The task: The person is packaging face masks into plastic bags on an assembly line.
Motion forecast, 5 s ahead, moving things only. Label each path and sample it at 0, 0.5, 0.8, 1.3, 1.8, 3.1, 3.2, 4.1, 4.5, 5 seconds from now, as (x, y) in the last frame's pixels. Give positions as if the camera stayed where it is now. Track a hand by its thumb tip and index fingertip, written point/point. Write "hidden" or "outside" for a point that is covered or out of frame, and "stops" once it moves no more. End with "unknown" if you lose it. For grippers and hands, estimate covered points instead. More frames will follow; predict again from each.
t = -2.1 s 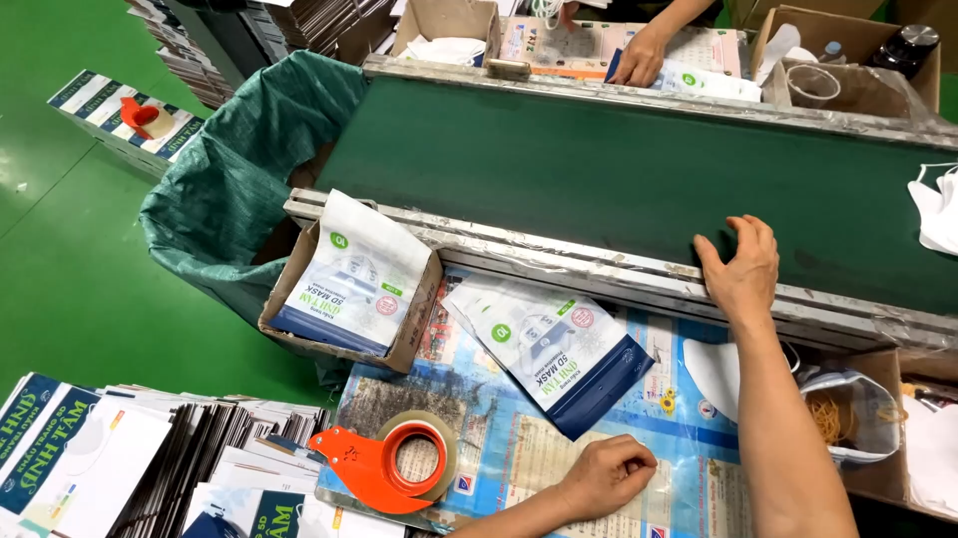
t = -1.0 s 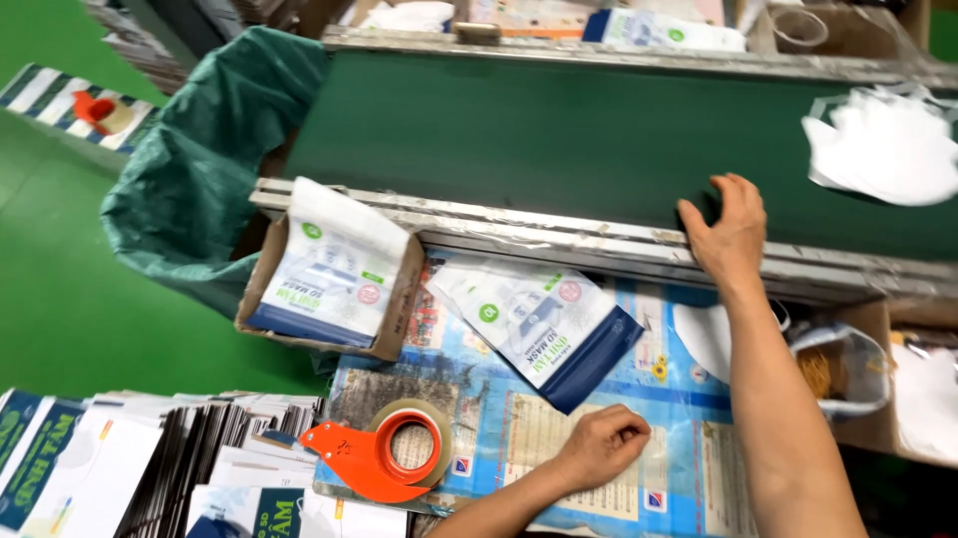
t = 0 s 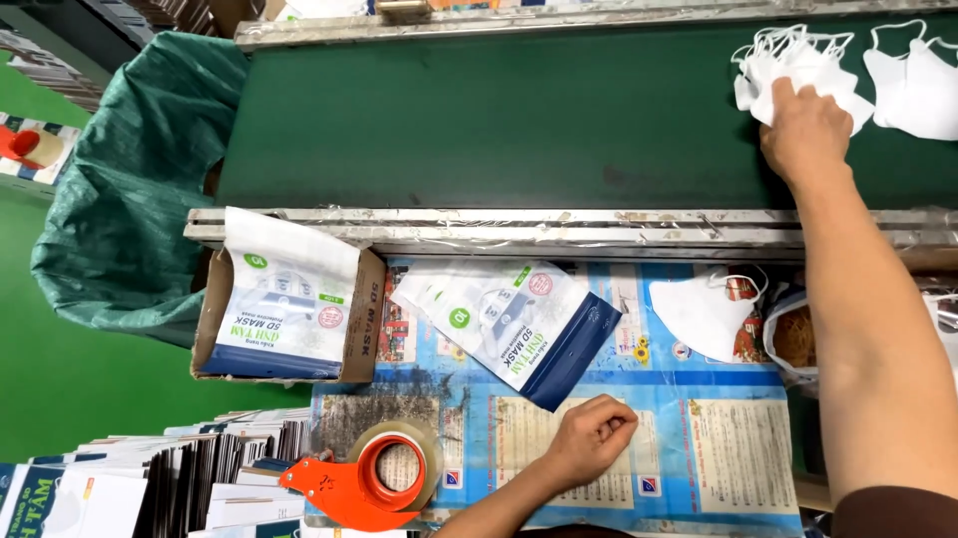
stack of white face masks: (801, 84) (656, 401) (608, 446) (671, 484) outside (688, 450) (688, 452) (672, 504) hidden hidden
white and blue mask bag: (530, 329) (530, 329) (530, 329) (530, 329) (530, 329) (530, 328) (530, 329) (558, 382) (618, 418) (664, 527)
left hand: (632, 426)/(630, 425) (597, 431)/(579, 366) (603, 461)/(596, 418) (600, 514)/(616, 452) (626, 523)/(651, 500) (555, 368)/(559, 357) (557, 367)/(560, 357) (602, 427)/(599, 420) (678, 530)/(665, 491) outside/(678, 483)
right hand: (766, 126)/(788, 104) (702, 377)/(689, 317) (664, 488)/(667, 390) (676, 510)/(677, 456) (642, 497)/(642, 434) (639, 404)/(646, 386) (634, 404)/(642, 386) (624, 424)/(623, 393) (642, 451)/(647, 429) (701, 499)/(684, 482)

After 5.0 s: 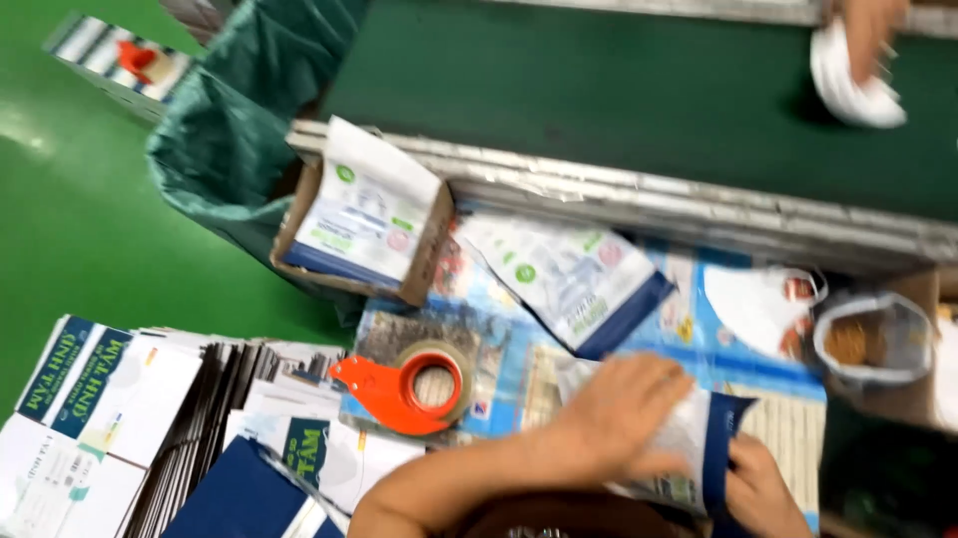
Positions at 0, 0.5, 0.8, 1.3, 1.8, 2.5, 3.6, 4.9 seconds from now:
white and blue mask bag: (666, 436) (663, 454) (655, 457) (640, 451) (595, 278) (449, 46) stops
stack of white face masks: hidden hidden hidden hidden hidden outside outside (828, 51)
left hand: (687, 461)/(689, 380) (676, 434)/(667, 423) (682, 433)/(661, 425) (671, 425)/(661, 412) (542, 231)/(543, 232) (651, 404)/(652, 396) (630, 380)/(631, 376) (630, 374)/(630, 372)
right hand: (702, 450)/(688, 433) (681, 435)/(682, 418) (680, 442)/(687, 415) (677, 439)/(676, 412) (738, 428)/(730, 433) (695, 251)/(711, 217) (682, 148)/(717, 115) (810, 105)/(819, 88)

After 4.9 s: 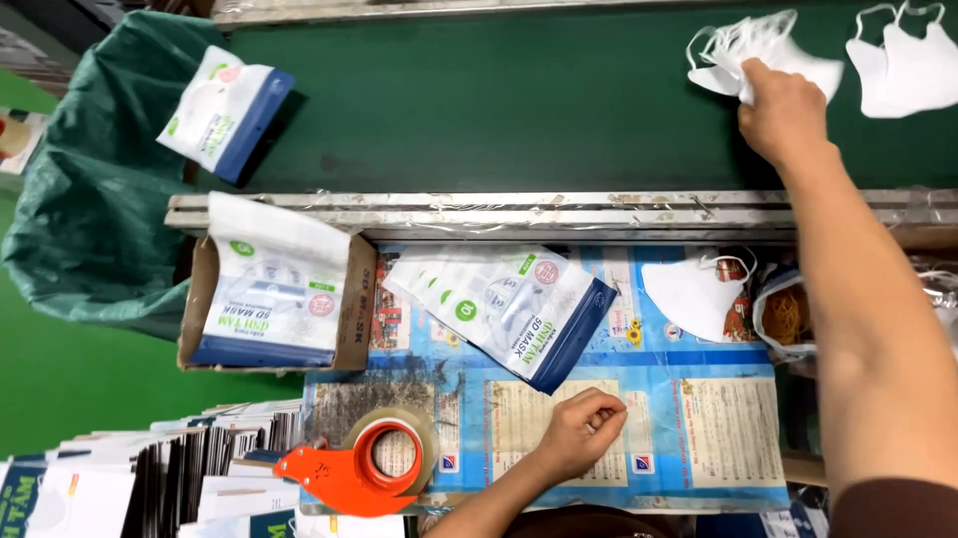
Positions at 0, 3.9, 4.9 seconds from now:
stack of white face masks: (771, 64) (702, 362) hidden
white and blue mask bag: (527, 315) (568, 352) (658, 465)
left hand: (621, 416)/(620, 412) (621, 413)/(611, 411) (662, 524)/(658, 447)
right hand: (751, 107)/(758, 90) (649, 374)/(652, 342) (664, 445)/(654, 426)

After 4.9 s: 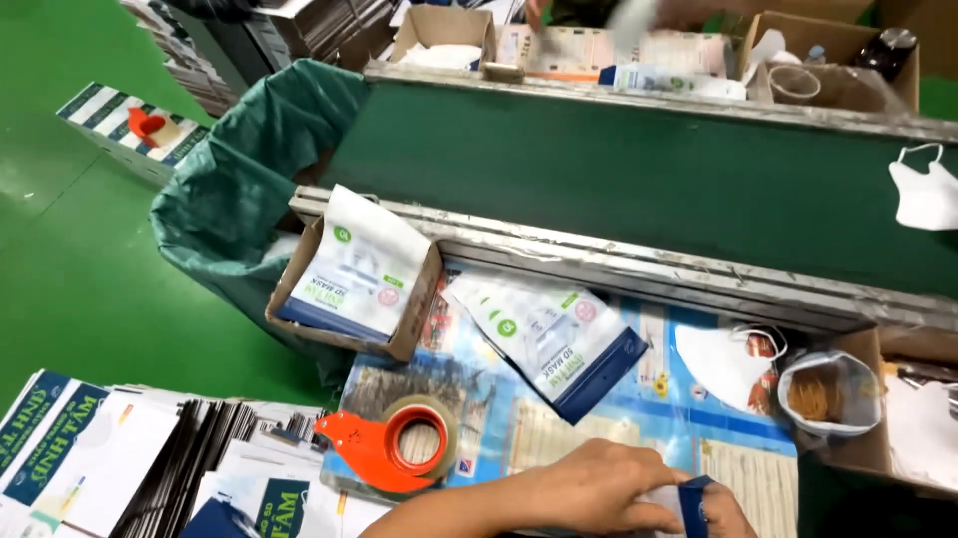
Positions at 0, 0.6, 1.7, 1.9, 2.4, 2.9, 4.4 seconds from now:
white and blue mask bag: (666, 505) (657, 535) (645, 509) (625, 453) (408, 184) stops
left hand: (664, 517)/(669, 445) (669, 518)/(658, 513) (672, 501)/(658, 486) (623, 421)/(620, 411) (575, 344)/(570, 336) (642, 455)/(639, 452) (635, 458)/(633, 452)
right hand: (676, 512)/(667, 489) outside/(697, 502) (677, 526)/(678, 521) (714, 529)/(710, 528) (713, 487)/(708, 483) (674, 237)/(698, 210) (664, 245)/(682, 230)

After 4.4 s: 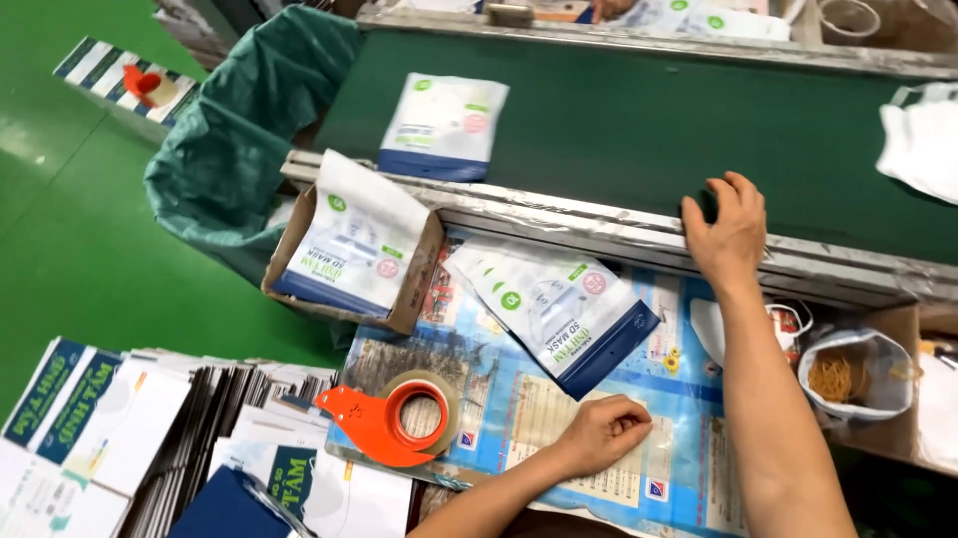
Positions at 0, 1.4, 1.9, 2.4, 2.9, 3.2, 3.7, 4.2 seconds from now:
stack of white face masks: (921, 146) (696, 293) (635, 465) (638, 463) (674, 521) (759, 410) (733, 413) (710, 404)
white and blue mask bag: (576, 321) (576, 321) (576, 321) (576, 321) (576, 321) (576, 321) (595, 326) (601, 341)
left hand: (648, 430)/(645, 423) (654, 430)/(649, 407) (631, 455)/(633, 425) (621, 518)/(637, 463) (639, 515)/(658, 481) (632, 392)/(638, 369) (612, 375)/(618, 367) (620, 357)/(618, 352)
right hand: (688, 203)/(710, 185) (740, 321)/(743, 300) (659, 487)/(672, 407) (666, 495)/(673, 453) (648, 496)/(651, 437) (682, 433)/(679, 417) (670, 412)/(667, 390) (642, 375)/(641, 356)

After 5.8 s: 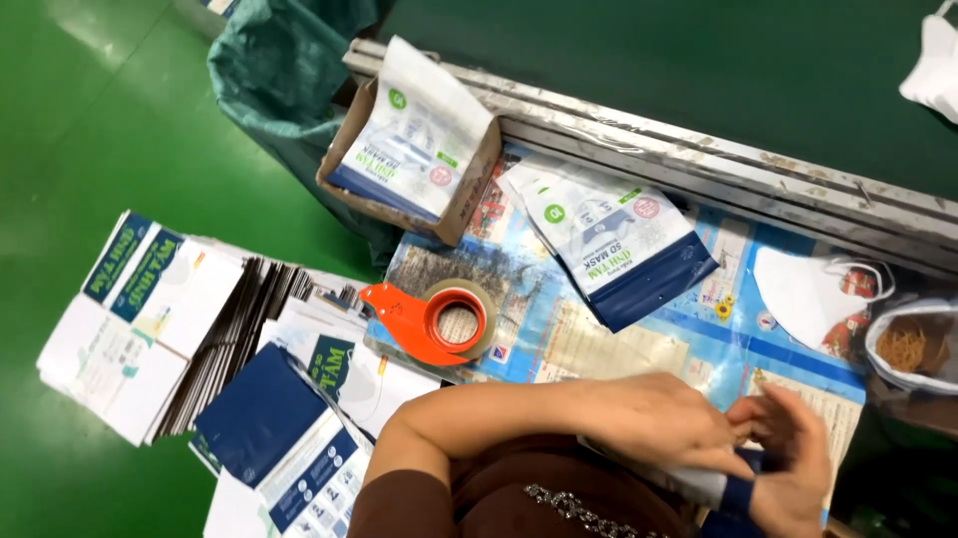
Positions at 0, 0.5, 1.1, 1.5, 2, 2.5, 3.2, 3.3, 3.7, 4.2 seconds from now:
white and blue mask bag: (696, 475) (727, 452) (721, 403) (586, 56) outside stops
left hand: (732, 479)/(690, 456) (734, 448)/(719, 432) (696, 333)/(676, 332) (524, 133)/(533, 138) (677, 367)/(678, 362) (676, 365)/(678, 358) (674, 364)/(677, 358) (673, 363)/(677, 358) (668, 363)/(672, 359) (666, 358)/(667, 355)
right hand: (713, 447)/(772, 382) (716, 440)/(723, 429) (757, 440)/(737, 444) (770, 412)/(749, 435) (788, 183)/(806, 172) (816, 152)/(842, 130) (823, 155)/(843, 135) (818, 153)/(839, 134) (791, 133)/(823, 116) (775, 122)/(811, 104)

